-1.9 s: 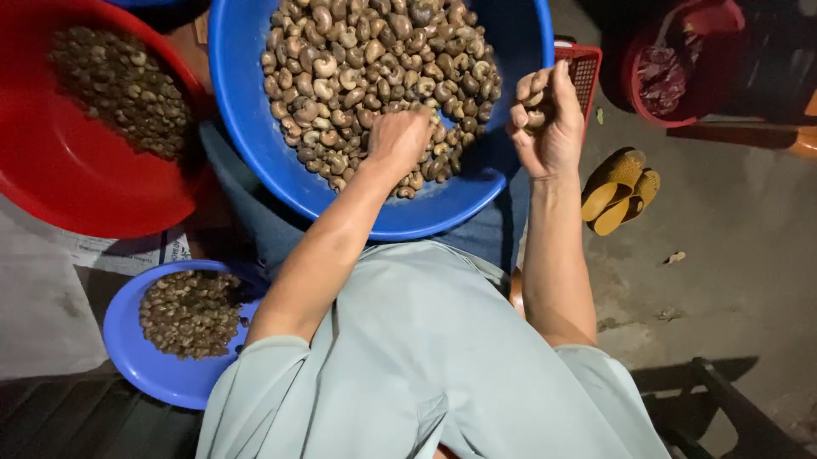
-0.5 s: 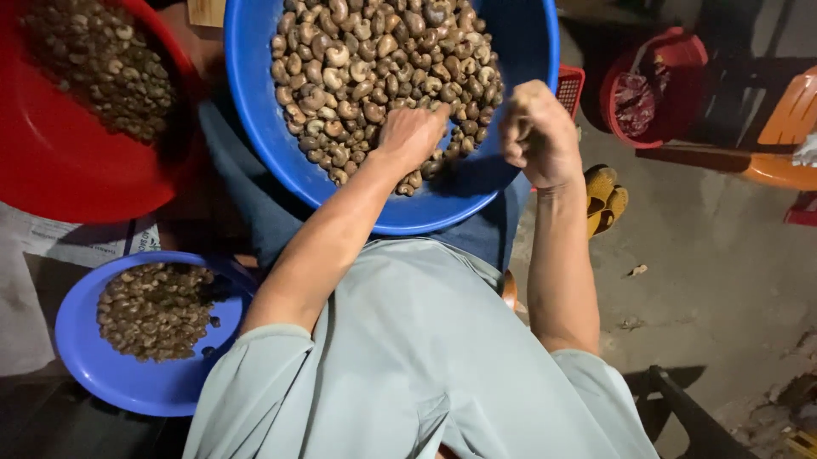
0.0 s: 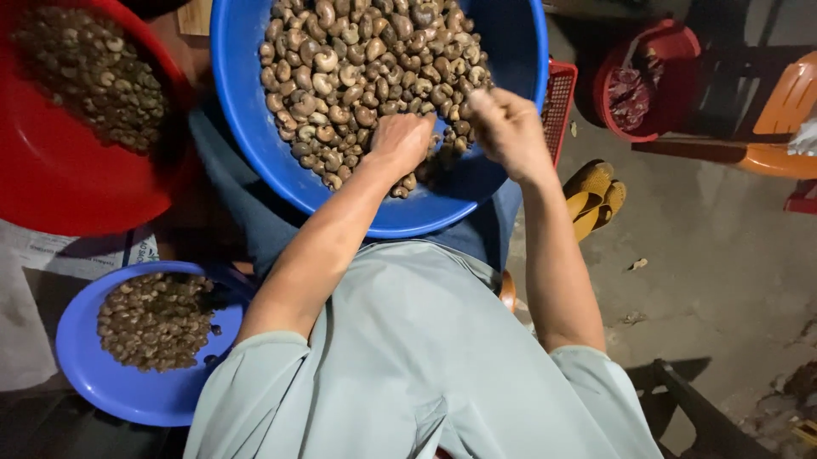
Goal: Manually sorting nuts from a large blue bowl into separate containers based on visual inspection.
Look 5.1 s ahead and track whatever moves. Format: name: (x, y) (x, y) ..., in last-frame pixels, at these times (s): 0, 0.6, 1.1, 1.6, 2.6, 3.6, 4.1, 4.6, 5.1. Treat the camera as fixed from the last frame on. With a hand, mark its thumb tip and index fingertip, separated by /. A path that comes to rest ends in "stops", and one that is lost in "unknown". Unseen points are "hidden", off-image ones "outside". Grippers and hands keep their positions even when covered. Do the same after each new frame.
handful of cashew nuts: (492, 125) hidden hidden (492, 123) (494, 118) (447, 158) (562, 147) (556, 139) hidden
left hand: (417, 132)/(421, 128) (431, 97)/(426, 102) (403, 74)/(407, 82) (415, 149)/(414, 146) (420, 151)/(423, 143) (455, 154)/(457, 141) (430, 124)/(432, 111) (438, 142)/(454, 128) (444, 127)/(448, 119)
right hand: (477, 94)/(470, 117) (455, 131)/(459, 131) (439, 140)/(448, 122) (517, 96)/(484, 86) (504, 86)/(489, 105) (449, 111)/(416, 121) (611, 123)/(570, 112) (593, 143)/(571, 127) (571, 140)/(562, 134)

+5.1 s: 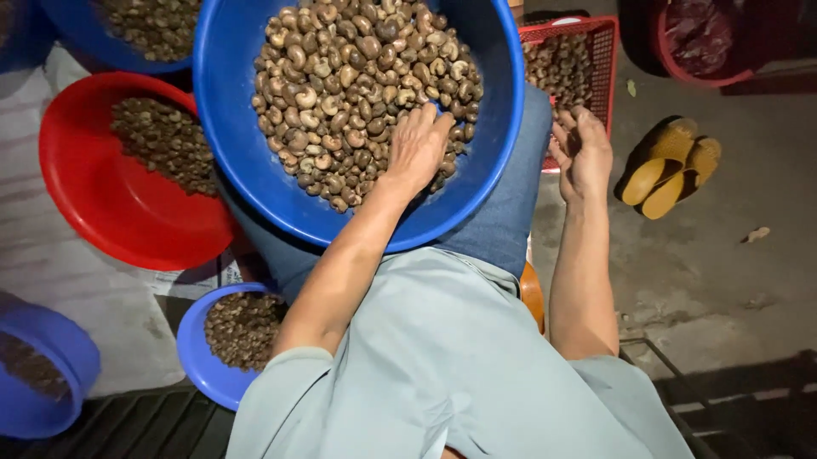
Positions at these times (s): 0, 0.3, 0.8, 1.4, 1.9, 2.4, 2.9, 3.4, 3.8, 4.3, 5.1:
handful of cashew nuts: hidden hidden hidden hidden hidden hidden hidden (472, 104) (454, 112) (436, 120) hidden
handful of cashew nuts: hidden hidden hidden hidden hidden hidden hidden hidden hidden (368, 128) (344, 134)
left hand: (443, 129)/(445, 121) (453, 130)/(447, 132) (441, 128)/(442, 120) (387, 114)/(387, 122) (371, 136)/(382, 120) (377, 140)/(381, 136) (363, 137)/(371, 131) (386, 154)/(375, 128) (389, 152)/(380, 126) (395, 132)/(374, 135) (334, 128)/(334, 112)
right hand: (586, 115)/(579, 109) (582, 93)/(582, 79) (474, 107)/(468, 93) (444, 137)/(435, 133) (437, 120)/(429, 106) (407, 121)/(411, 114) (424, 118)/(436, 109) (476, 68)/(467, 80) (430, 134)/(432, 118) (425, 129)/(436, 118) (386, 174)/(397, 154)

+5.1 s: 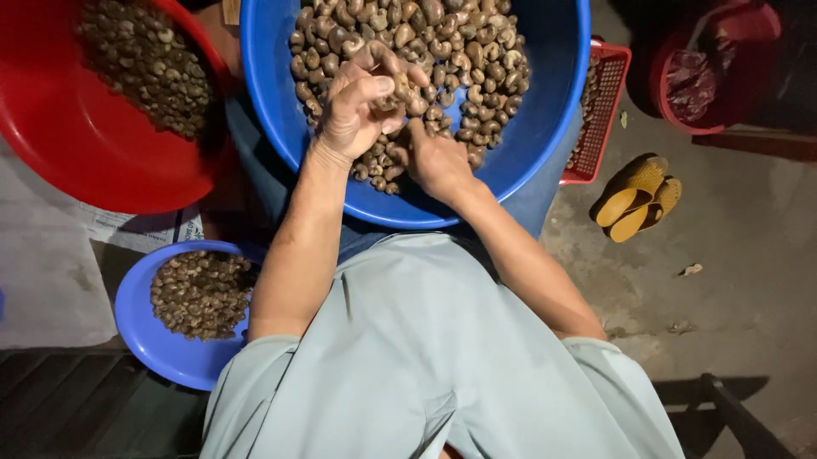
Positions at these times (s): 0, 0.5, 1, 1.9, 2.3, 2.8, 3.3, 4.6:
handful of cashew nuts: hidden hidden (499, 113) (525, 107) (536, 104) (554, 115) hidden (532, 116)
left hand: (389, 87)/(393, 70) (395, 76)/(399, 59) (393, 115)/(413, 94) (409, 117)/(405, 118) (427, 111)/(433, 116) (431, 112)/(434, 109) (432, 109)/(430, 111) (469, 113)/(466, 102)
right hand: (403, 151)/(418, 132) (406, 169)/(419, 154) (502, 68)/(497, 101) (448, 128)/(464, 118) (550, 80)/(528, 75) (580, 58)/(554, 97) (503, 96)/(510, 88) (520, 104)/(517, 97)

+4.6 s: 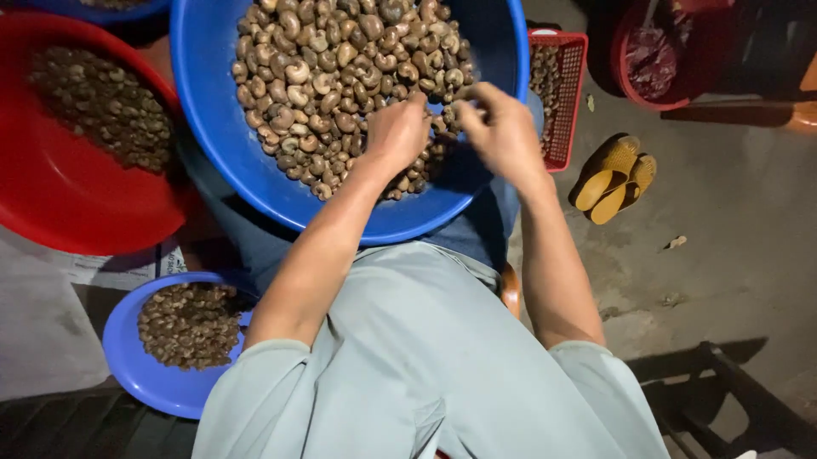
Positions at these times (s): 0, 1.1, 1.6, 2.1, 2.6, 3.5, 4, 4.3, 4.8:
handful of cashew nuts: (475, 120) (581, 119) (576, 127) hidden hidden hidden hidden hidden hidden
handful of cashew nuts: hidden (396, 129) (418, 129) (439, 129) (587, 121) hidden hidden hidden hidden
left hand: (422, 120)/(419, 110) (422, 126)/(426, 134) (447, 146)/(446, 136) (451, 135)/(455, 127) (604, 139)/(586, 82) (366, 173)/(358, 172) (361, 169)/(363, 170) (357, 164)/(354, 166) (352, 163)/(349, 166)
right hand: (461, 109)/(459, 102) (615, 96)/(585, 85) (604, 106)/(584, 105) (590, 130)/(564, 131) (555, 165)/(546, 165) (397, 107)/(392, 52) (369, 117)/(351, 73) (378, 156)/(362, 122) (395, 85)/(398, 63)

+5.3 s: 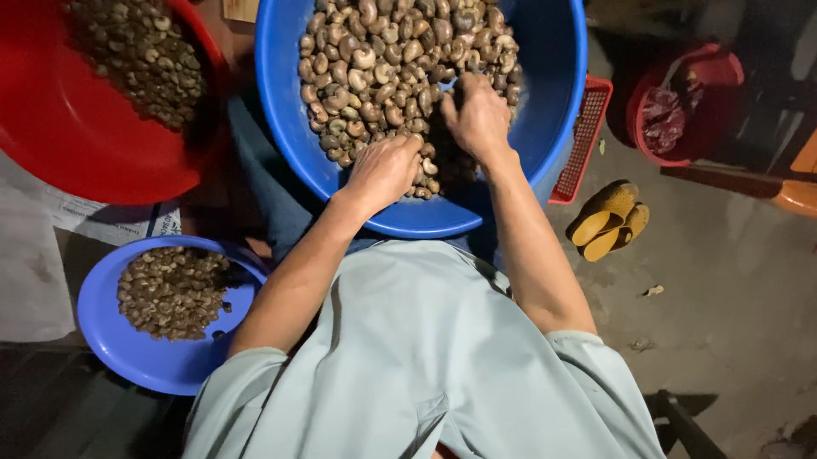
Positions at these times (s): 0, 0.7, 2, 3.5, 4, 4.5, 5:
handful of cashew nuts: hidden hidden (465, 92) hidden (530, 93) (508, 108) (509, 107)
left hand: (411, 157)/(410, 154) (405, 87)/(409, 81) (408, 46)/(416, 50) (420, 102)/(426, 97) (428, 107)/(434, 102) (416, 94)/(422, 75) (413, 142)/(422, 113)
right hand: (449, 99)/(464, 83) (434, 68)/(448, 57) (455, 89)/(459, 83) (470, 91)/(487, 72) (551, 72)/(531, 69) (502, 78)/(491, 87) (480, 112)/(496, 109)

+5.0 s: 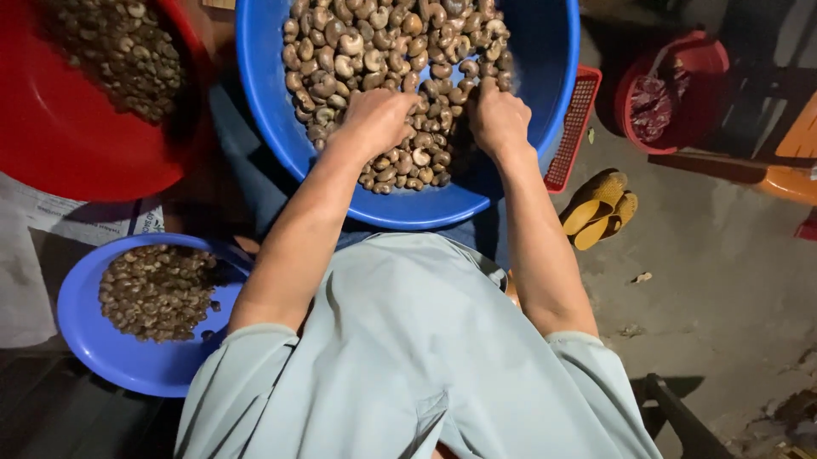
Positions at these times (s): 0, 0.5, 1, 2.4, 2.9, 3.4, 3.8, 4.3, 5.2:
handful of cashew nuts: (504, 95) (505, 94) hidden (571, 89) (571, 101) (572, 114) (572, 124) (567, 124) hidden
left hand: (406, 133)/(414, 103) (418, 113)/(423, 112) (414, 114)/(412, 101) (466, 110)/(461, 120) (452, 123)/(449, 117) (459, 84)/(470, 89) (470, 103)/(468, 74) (460, 105)/(461, 92) (458, 94)/(459, 88)
right hand: (473, 101)/(490, 97) (496, 73)/(494, 73) (492, 111)/(490, 96) (578, 55)/(571, 46) (493, 100)/(498, 104) (488, 106)/(499, 97) (569, 92)/(568, 84) (591, 81)/(568, 106) (486, 95)/(491, 85)

